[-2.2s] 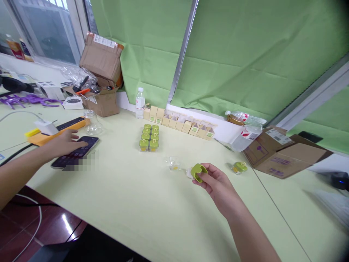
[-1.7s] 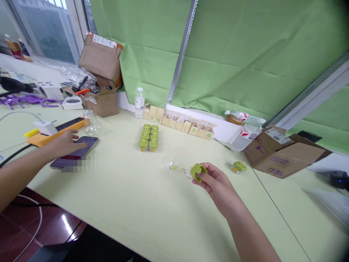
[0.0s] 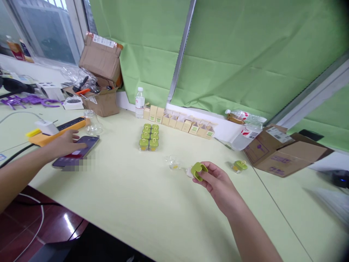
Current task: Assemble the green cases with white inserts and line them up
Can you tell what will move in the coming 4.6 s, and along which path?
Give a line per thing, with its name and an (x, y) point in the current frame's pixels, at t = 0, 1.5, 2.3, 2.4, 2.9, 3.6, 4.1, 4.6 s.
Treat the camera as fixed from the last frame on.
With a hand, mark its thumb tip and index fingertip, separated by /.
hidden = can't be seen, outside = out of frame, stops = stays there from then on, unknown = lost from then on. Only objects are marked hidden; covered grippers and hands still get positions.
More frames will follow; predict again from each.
green case lid: (199, 171) (200, 171) (200, 171) (200, 171) (191, 176) (176, 165) (180, 171) (181, 166)
left hand: (89, 144)/(78, 132) (92, 140)/(78, 132) (92, 140)/(78, 131) (91, 137)/(77, 131) (164, 179)/(170, 160) (179, 172)/(180, 158) (186, 184)/(187, 166) (184, 175)/(186, 165)
right hand: (197, 169)/(198, 168) (198, 168)/(199, 168) (199, 169)/(199, 168) (199, 169)/(199, 168) (190, 174)/(191, 173) (187, 174)/(189, 166) (188, 171)/(188, 165) (191, 170)/(187, 166)

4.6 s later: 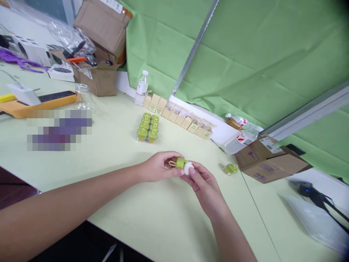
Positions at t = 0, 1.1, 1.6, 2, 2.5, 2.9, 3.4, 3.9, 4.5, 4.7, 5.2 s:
green case lid: (181, 163) (182, 166) (181, 166) (179, 159) (170, 145) (173, 153) (169, 151) (167, 148) (168, 149) (168, 152) (167, 157)
clear case base: (173, 160) (173, 160) (173, 160) (173, 160) (173, 160) (173, 160) (169, 159) (166, 159) (167, 160) (167, 161) (166, 164)
left hand: (184, 173)/(186, 162) (185, 169)/(187, 164) (185, 171)/(188, 163) (182, 163)/(184, 157) (177, 151)/(173, 142) (177, 159)/(177, 150) (172, 157)/(171, 153) (171, 155)/(168, 151) (173, 157)/(167, 153) (172, 159)/(167, 156) (170, 170)/(167, 155)
right hand: (192, 168)/(187, 163) (185, 174)/(186, 167) (186, 173)/(195, 163) (195, 167)/(197, 161) (189, 168)/(189, 164) (183, 171)/(183, 167) (184, 172)/(182, 168) stops

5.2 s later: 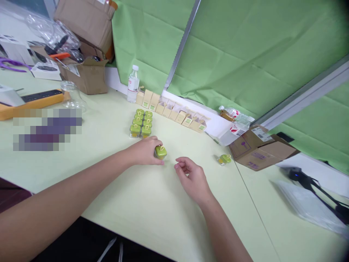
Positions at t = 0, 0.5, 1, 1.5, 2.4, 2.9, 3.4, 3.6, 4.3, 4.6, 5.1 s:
green case lid: (161, 151) (162, 152) (141, 144) (138, 139) stops
clear case base: (160, 158) (160, 158) (139, 149) (136, 144) stops
green case lid: (226, 158) (226, 158) (226, 158) (226, 158) (227, 158) (216, 159) (164, 165) (166, 165) (183, 157) (181, 159) (171, 168)
clear case base: (221, 160) (221, 160) (221, 160) (221, 160) (223, 161) (214, 162) (197, 160) (190, 159) (163, 156) (163, 151) hidden
white insert: hidden hidden hidden hidden hidden hidden hidden hidden (185, 162) (180, 164) (174, 170)
left hand: (164, 164)/(162, 150) (163, 149)/(161, 150) (143, 141)/(141, 142) (139, 137)/(137, 138) (160, 149)/(155, 151) (166, 170)/(162, 172) (169, 177)/(177, 155) (171, 180)/(176, 156) (163, 161)/(170, 150) (164, 152)/(171, 143) (166, 173)/(186, 167)
right hand: (177, 165)/(175, 162) (177, 165)/(175, 163) (178, 166)/(175, 164) (177, 165)/(175, 165) (219, 157)/(233, 152) (218, 158)/(216, 156) (170, 165)/(166, 165) (172, 161)/(171, 162) (186, 158)/(185, 152) (181, 161)/(184, 150) (170, 172)/(168, 158)

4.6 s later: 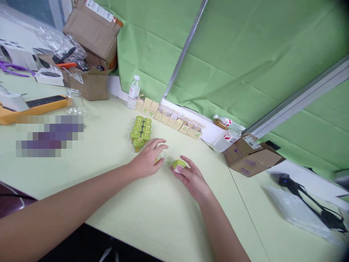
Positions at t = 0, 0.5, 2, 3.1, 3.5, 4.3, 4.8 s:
green case lid: (179, 164) (170, 173) (171, 170) (164, 156) (166, 158) (172, 165) (173, 168)
white insert: (178, 170) (172, 176) (175, 175) (175, 166) (175, 167) hidden hidden
small yellow loop: hidden hidden hidden (158, 161) (162, 162) (172, 166) (174, 169)
left hand: (162, 158)/(169, 150) (164, 178)/(183, 172) (161, 175)/(180, 166) (166, 162)/(169, 150) (167, 166)/(171, 152) (176, 178)/(174, 157) (177, 180)/(179, 160)
right hand: (178, 167)/(181, 157) (169, 177)/(166, 164) (167, 177)/(167, 170) (173, 167)/(176, 163) (175, 167)/(178, 159) (174, 171)/(174, 168) (177, 171)/(175, 168)

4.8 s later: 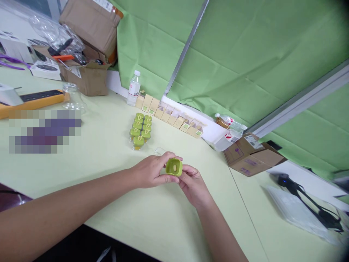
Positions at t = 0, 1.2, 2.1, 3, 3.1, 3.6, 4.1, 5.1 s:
green case lid: (174, 167) (175, 168) (178, 168) (171, 176) stops
small yellow loop: (174, 168) hidden (166, 165) (159, 176) (159, 176) (159, 176) (159, 175) (176, 167)
left hand: (177, 180)/(180, 159) (173, 170)/(175, 171) (163, 168)/(163, 169) (160, 160)/(164, 159) (157, 160)/(162, 160) (156, 168)/(158, 172) (153, 174)/(157, 177) (172, 170)/(174, 169)
right hand: (178, 171)/(175, 168) (173, 175)/(174, 161) (176, 173)/(183, 171) (189, 161)/(193, 166) (197, 160)/(202, 163) (203, 164)/(204, 161) (202, 163)/(201, 160) (179, 167)/(178, 166)

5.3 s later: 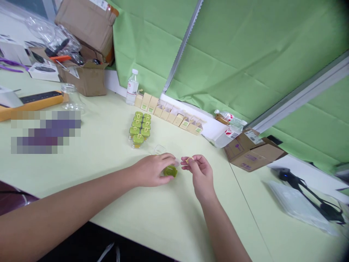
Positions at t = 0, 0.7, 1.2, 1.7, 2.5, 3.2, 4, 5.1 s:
green case lid: (170, 171) (171, 165) (172, 163) (167, 169) (165, 167) (170, 166) (170, 165) (172, 167)
small yellow loop: (189, 160) (178, 161) (175, 162) (172, 165) (168, 170) hidden hidden (173, 164)
left hand: (171, 177)/(176, 167) (167, 170)/(174, 163) (167, 167)/(177, 163) (168, 171)/(176, 163) (169, 170)/(167, 164) (168, 169)/(175, 163) (168, 167)/(176, 160) (174, 173)/(180, 161)
right hand: (188, 157)/(190, 161) (180, 162)/(177, 161) (178, 166)/(175, 161) (173, 171)/(166, 168) (170, 172)/(167, 168) (174, 168)/(169, 168) (173, 168)/(168, 165) (173, 167)/(173, 164)

